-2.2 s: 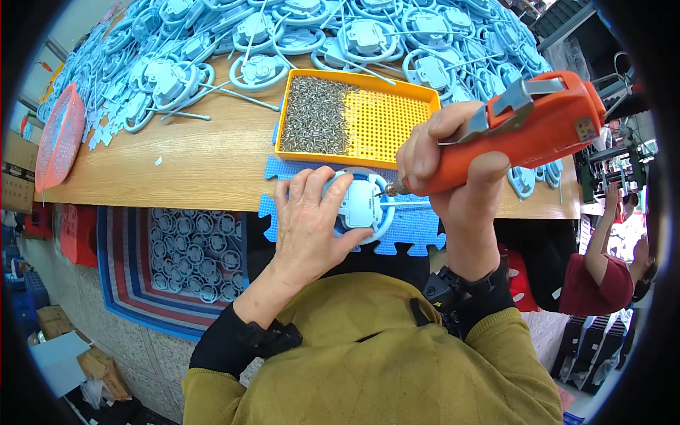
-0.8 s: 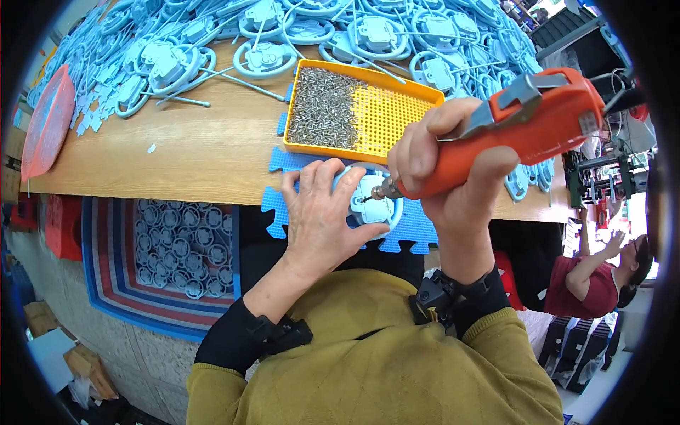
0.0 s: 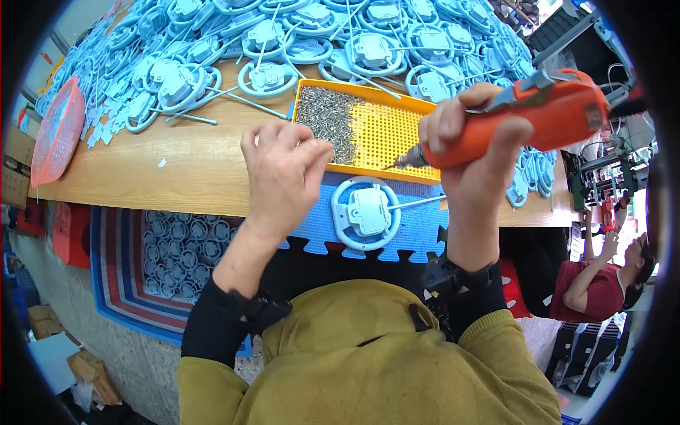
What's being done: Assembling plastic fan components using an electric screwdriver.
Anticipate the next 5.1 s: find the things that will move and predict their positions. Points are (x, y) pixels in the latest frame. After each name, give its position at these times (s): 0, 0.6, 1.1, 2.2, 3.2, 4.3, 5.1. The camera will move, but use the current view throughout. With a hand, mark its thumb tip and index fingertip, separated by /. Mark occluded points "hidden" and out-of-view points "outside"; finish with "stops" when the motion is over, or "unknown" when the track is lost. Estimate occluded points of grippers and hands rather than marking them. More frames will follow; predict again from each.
orange electric screwdriver: (515, 120) (477, 71) (464, 66) (471, 161) (528, 141) (508, 92) (476, 69)
light blue plastic ring part with stem: hidden hidden hidden hidden hidden (255, 158) (304, 194)
left hand: (326, 158)/(325, 145) (372, 240)/(364, 193) (370, 242)/(363, 190) (374, 236)/(363, 186) (285, 69)/(268, 50) (215, 192)/(206, 179) (309, 231)/(277, 177)
right hand: (533, 132)/(465, 94) (457, 59)/(441, 59) (440, 54)/(430, 61) (419, 208)/(389, 158) (520, 156)/(485, 129) (493, 88)/(471, 76) (450, 60)/(440, 65)

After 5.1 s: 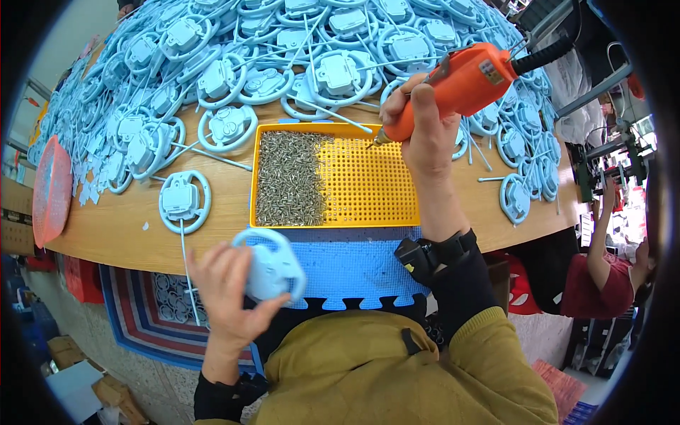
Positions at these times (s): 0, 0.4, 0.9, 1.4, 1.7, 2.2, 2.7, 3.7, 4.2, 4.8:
orange electric screwdriver: (455, 90) (499, 129) (441, 255) (431, 238) (477, 111) (469, 87) (455, 79) (443, 78) (444, 77) (407, 324)
light blue plastic ring part with stem: (269, 267) (332, 262) (332, 264) (331, 260) (249, 267) (235, 265) (220, 263) stops
light blue plastic ring part with stem: (265, 83) (265, 83) (265, 83) (265, 83) (265, 83) (265, 83) (265, 83) (260, 89) (299, 317) (304, 280)
left hand: (284, 292)/(242, 248) (350, 284)/(326, 242) (351, 282)/(329, 242) (347, 280)/(325, 239) (261, 286)/(234, 245) (339, 168)/(345, 138) (317, 181)/(311, 143) (228, 95)/(236, 88) (171, 305)/(184, 295) (202, 303)/(210, 285)
right hand: (419, 86)/(409, 88) (523, 130)/(455, 95) (418, 318)/(365, 229) (395, 298)/(355, 222) (466, 111)/(433, 96) (459, 89)/(423, 77) (425, 78)/(407, 70) (412, 78)/(400, 79) (416, 71)/(401, 69) (412, 390)/(328, 284)

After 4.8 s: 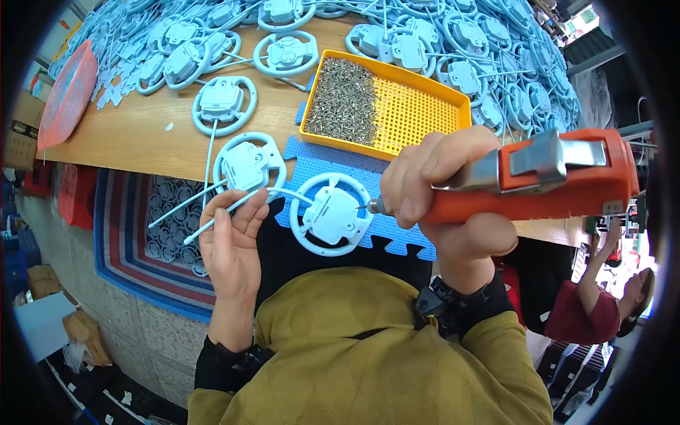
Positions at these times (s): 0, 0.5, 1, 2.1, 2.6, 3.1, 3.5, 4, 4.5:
orange electric screwdriver: (521, 181) (514, 167) (502, 162) (508, 96) (516, 72) (513, 66) (506, 60) (538, 67) (516, 141)
light blue plastic ring part with stem: (331, 214) (343, 191) (343, 192) (151, 193) hidden hidden hidden hidden hidden
light blue plastic ring part with stem: (286, 53) (286, 53) (286, 53) (286, 53) (289, 52) (345, 192) (348, 190) (357, 194) (359, 194)
left hand: (216, 210)/(232, 192) (266, 216)/(271, 194) (263, 225)/(271, 207) (127, 249)/(108, 220) (265, 79)/(281, 49) (304, 206)/(322, 177) (324, 202)/(317, 161) (358, 222)/(346, 168) (365, 219)/(350, 168)
right hand: (526, 262)/(424, 158) (541, 217)/(438, 133) (460, 210)/(411, 145) (536, 121)/(465, 82) (517, 74)/(481, 55) (495, 52)/(481, 48) (488, 48)/(472, 47) (547, 61)/(509, 41) (512, 180)/(437, 125)

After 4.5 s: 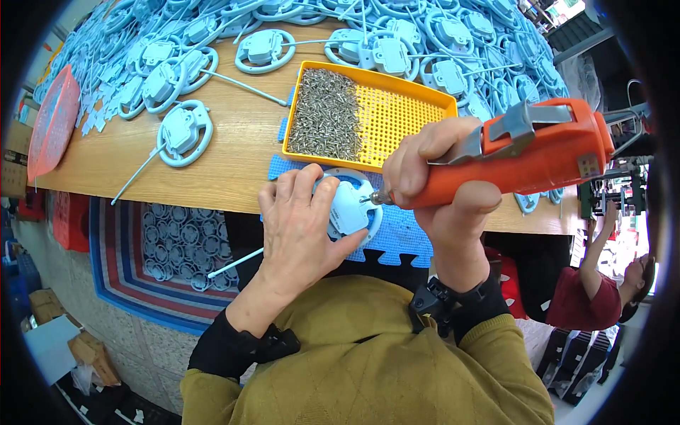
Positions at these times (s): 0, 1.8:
orange electric screwdriver: (505, 157) (538, 71)
light blue plastic ring part with stem: (184, 132) (354, 206)
right hand: (500, 206)/(421, 140) (550, 65)/(497, 43)

